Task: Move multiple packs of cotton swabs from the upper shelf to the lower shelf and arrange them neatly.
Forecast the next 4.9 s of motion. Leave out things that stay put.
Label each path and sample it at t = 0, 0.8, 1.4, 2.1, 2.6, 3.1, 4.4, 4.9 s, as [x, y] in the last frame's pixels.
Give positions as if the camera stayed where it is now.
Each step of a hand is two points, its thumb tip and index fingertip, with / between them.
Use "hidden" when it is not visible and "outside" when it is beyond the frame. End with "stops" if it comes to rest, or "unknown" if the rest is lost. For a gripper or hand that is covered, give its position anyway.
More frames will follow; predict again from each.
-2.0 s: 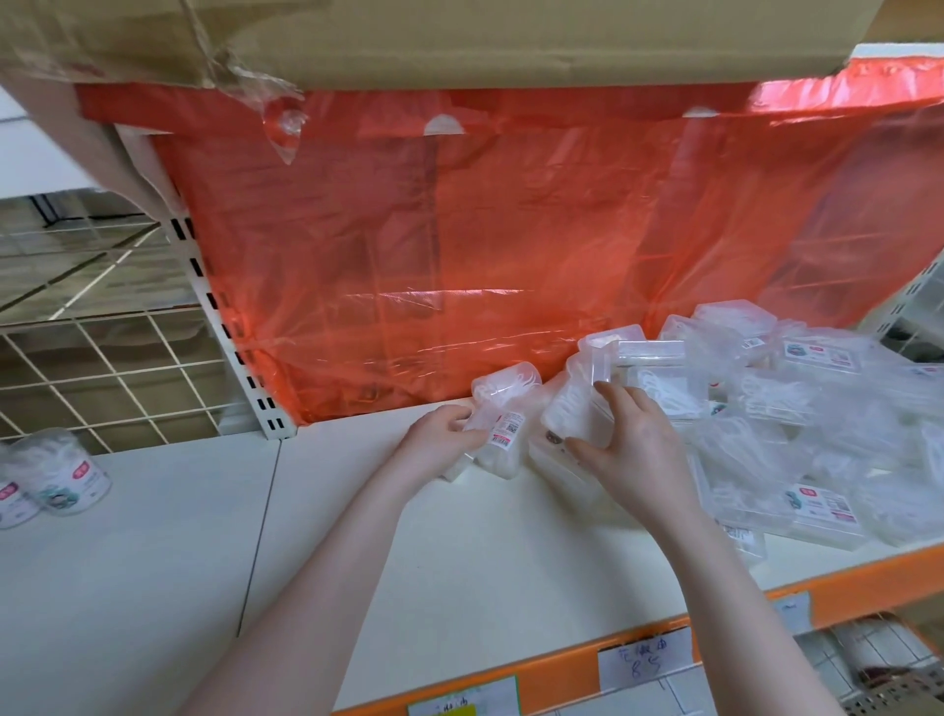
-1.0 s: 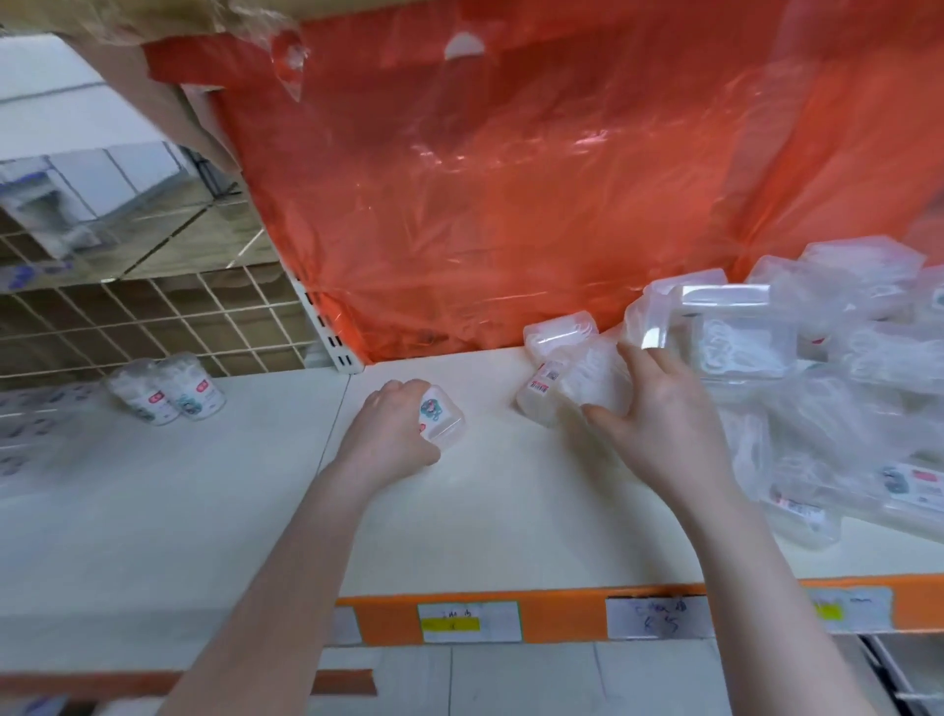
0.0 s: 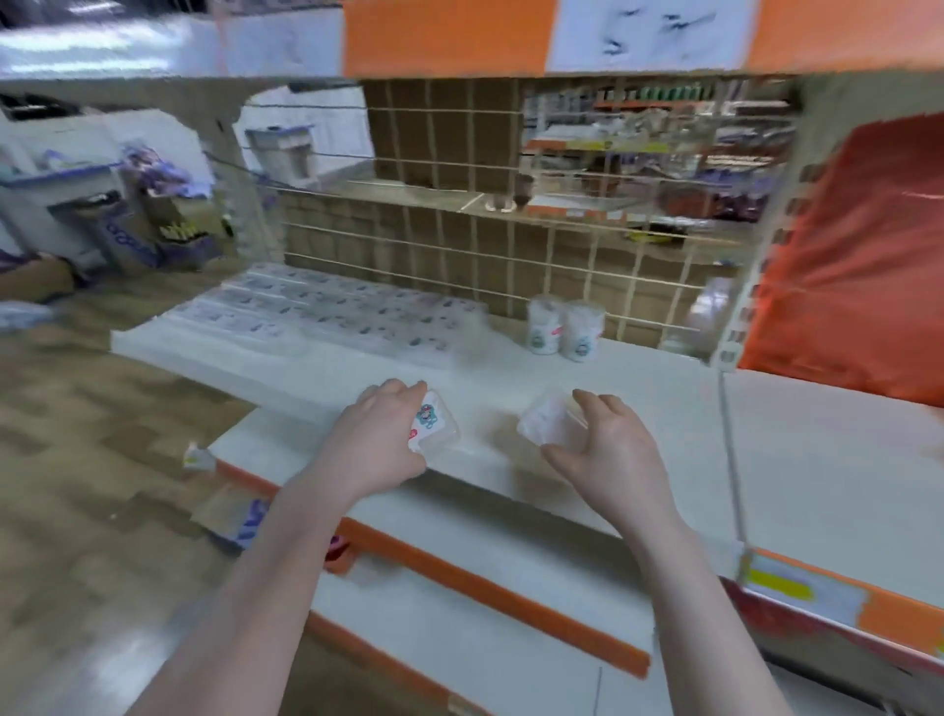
clear rectangular swab box: [429, 422] [207, 341] [222, 315] [218, 310] [230, 308] stops
clear rectangular swab box: [553, 424] [304, 339] [302, 350] [287, 327] [305, 345] [317, 368] [305, 359] [300, 359]
left hand: [422, 452]/[425, 381] [197, 357]/[203, 305] [211, 328]/[236, 288] [202, 321]/[225, 284] [218, 325]/[240, 285] [226, 327]/[249, 291] [227, 322]/[250, 282] [222, 321]/[247, 281]
right hand: [545, 439]/[571, 382] [296, 348]/[317, 311] [290, 359]/[320, 338] [265, 334]/[300, 303] [295, 355]/[323, 318] [306, 382]/[344, 337] [291, 361]/[318, 350] [292, 367]/[315, 339]

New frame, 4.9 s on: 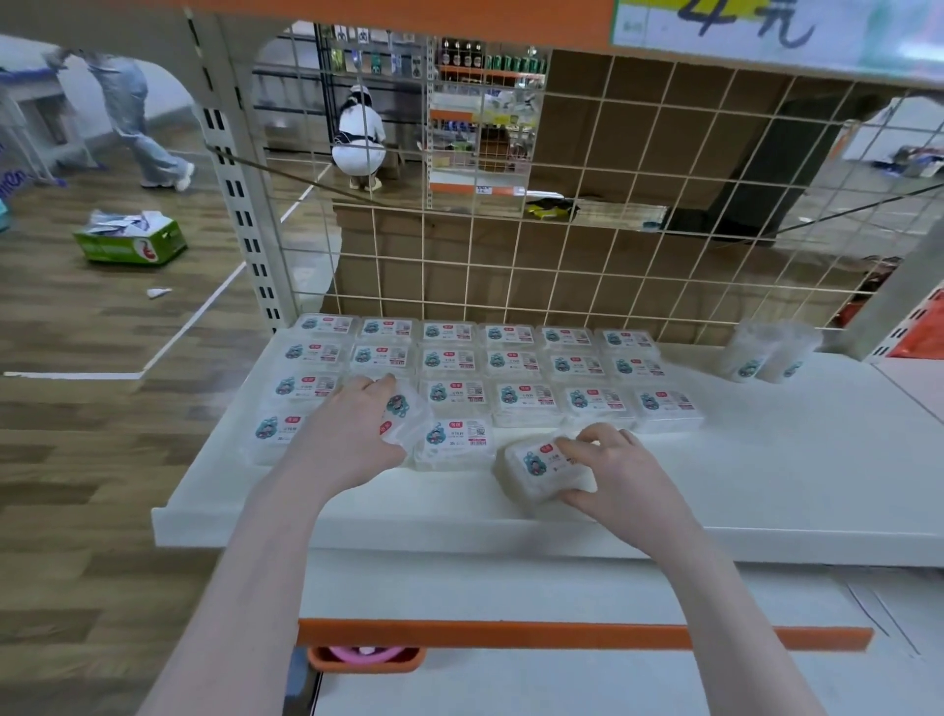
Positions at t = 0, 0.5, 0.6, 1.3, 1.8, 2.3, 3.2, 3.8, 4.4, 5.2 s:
clear rectangular swab box: [400, 413] [413, 423] [411, 424] [400, 460] [576, 464] [682, 467] [687, 471] [659, 453] [651, 442] [657, 450]
clear rectangular swab box: [543, 466] [532, 445] stops
left hand: [400, 442]/[395, 365] [404, 447]/[416, 369] [402, 449]/[418, 369] [390, 480]/[419, 396] [568, 486]/[545, 403] [694, 480]/[631, 452] [708, 489]/[623, 427] [660, 455]/[608, 423] [656, 444]/[602, 419] [839, 486]/[784, 436]
right hand: [552, 485]/[549, 432] [531, 461]/[542, 426] [531, 458]/[540, 425] [571, 475]/[581, 435] [706, 472]/[701, 442] [750, 478]/[744, 456] [744, 472]/[740, 453] [743, 470]/[741, 455] [764, 470]/[752, 465] outside

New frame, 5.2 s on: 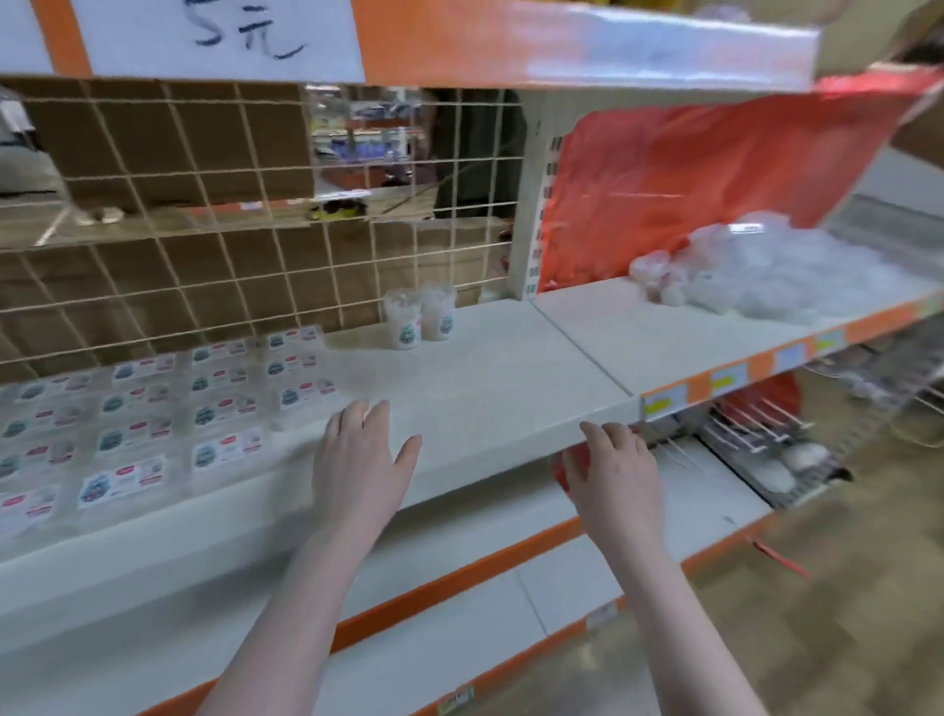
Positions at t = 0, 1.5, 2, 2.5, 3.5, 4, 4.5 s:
clear rectangular swab box with label: hidden [721, 283] [721, 283] [713, 286] [752, 267] [781, 274] [781, 273]
left hand: [415, 426]/[383, 394] [708, 285]/[681, 272] [685, 279]/[652, 267] [668, 284]/[638, 273] [690, 271]/[665, 271] [694, 290]/[680, 287] [700, 278]/[681, 289]
right hand: [575, 463]/[590, 439] [778, 300]/[778, 292] [717, 287]/[726, 282] [711, 307]/[726, 295] [753, 281]/[755, 262] [777, 287]/[782, 265] [777, 285]/[780, 263]

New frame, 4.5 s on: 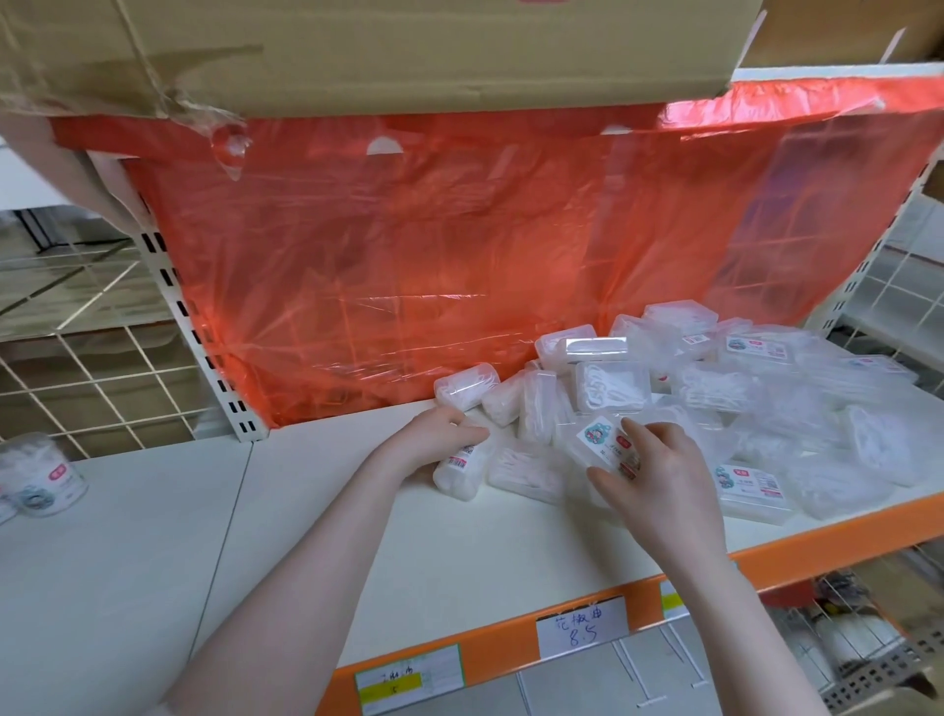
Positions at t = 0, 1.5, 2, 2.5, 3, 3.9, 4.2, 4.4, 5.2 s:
round clear swab jar: [465, 464] [474, 500] [361, 555] outside outside [71, 452] [100, 450] [103, 459] [90, 474]
clear rectangular swab box with label: [608, 444] [595, 457] [511, 504] [172, 668] outside [162, 524] [163, 526] [169, 521] [153, 516]
left hand: [488, 433]/[470, 443] [485, 498]/[464, 434] [383, 549]/[341, 496] outside outside [84, 425]/[45, 421] [121, 421]/[82, 411] [129, 431]/[86, 418] [108, 447]/[71, 434]
right hand: [598, 468]/[620, 422] [596, 500]/[603, 437] [525, 554]/[512, 481] outside/[194, 610] outside/[18, 631] [165, 559]/[188, 502] [169, 568]/[189, 512] [174, 558]/[197, 504] [156, 551]/[179, 492]

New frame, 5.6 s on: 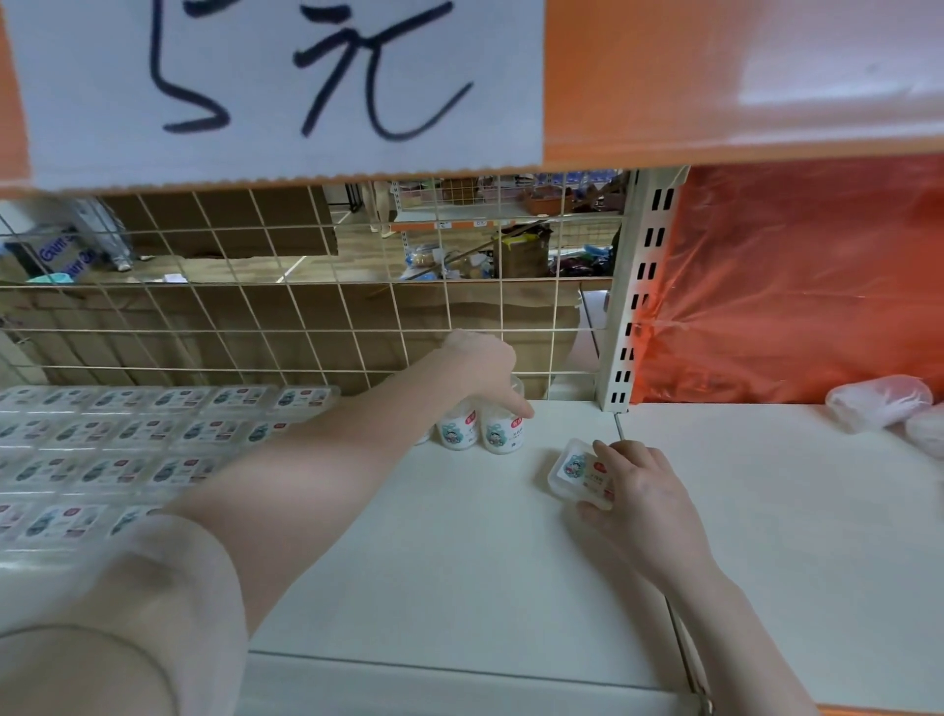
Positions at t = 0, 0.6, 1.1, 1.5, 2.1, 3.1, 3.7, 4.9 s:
clear rectangular swab box with label: [583, 475] [603, 488] [524, 520] [264, 591] outside [82, 581] [90, 573] [127, 632]
left hand: [535, 402]/[485, 382] [538, 381]/[496, 371] [380, 449]/[345, 424] [149, 538]/[135, 498] outside outside/[11, 540] [1, 587]/[6, 534] outside/[442, 601]
right hand: [583, 501]/[593, 442] [599, 527]/[606, 464] [527, 546]/[529, 473] [352, 607]/[356, 524] [155, 632]/[178, 547] [229, 584]/[232, 525] [247, 560]/[241, 530] outside

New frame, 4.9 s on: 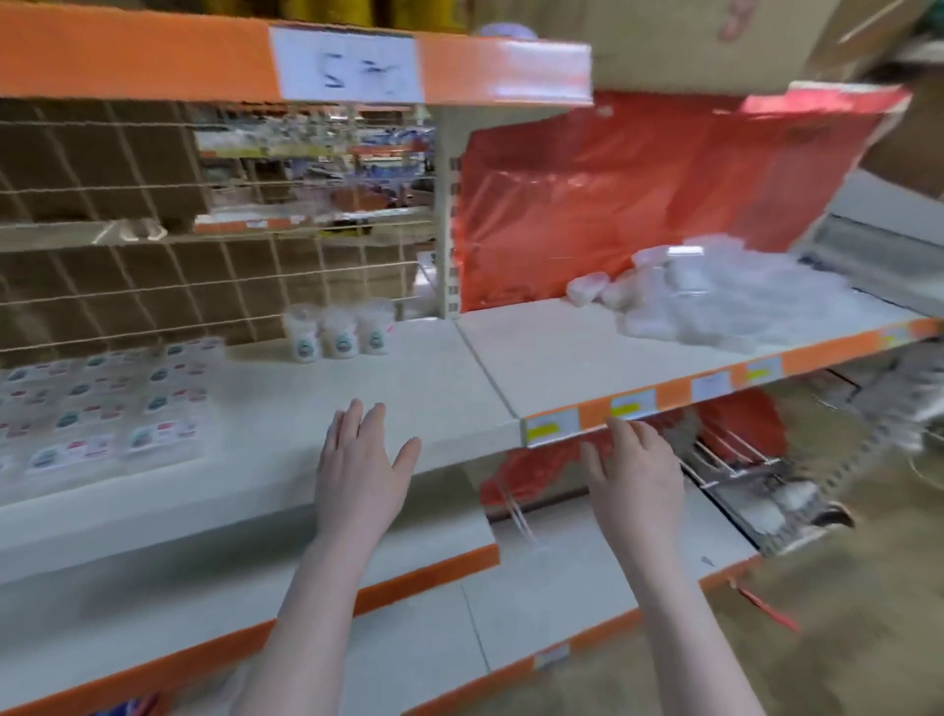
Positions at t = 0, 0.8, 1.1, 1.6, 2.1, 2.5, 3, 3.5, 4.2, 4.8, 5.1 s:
translucent swab box: hidden [740, 298] [740, 298] [740, 298] [735, 292] [753, 285] [783, 288] [782, 288] [778, 293] stops
left hand: [413, 428]/[376, 392] [597, 329]/[568, 304] [619, 305]/[591, 283] [658, 296]/[624, 280] [667, 291]/[637, 274] [697, 276]/[676, 251] [709, 273]/[702, 242] [709, 279]/[702, 246] [679, 302]/[683, 265] [675, 300]/[672, 264] [696, 282]/[688, 251]
right hand: [590, 446]/[608, 429] [688, 361]/[699, 345] [716, 330]/[728, 312] [727, 306]/[743, 289] [736, 301]/[741, 284] [754, 297]/[761, 269] [779, 302]/[796, 270] [779, 301]/[794, 272] [774, 306]/[790, 277] stops

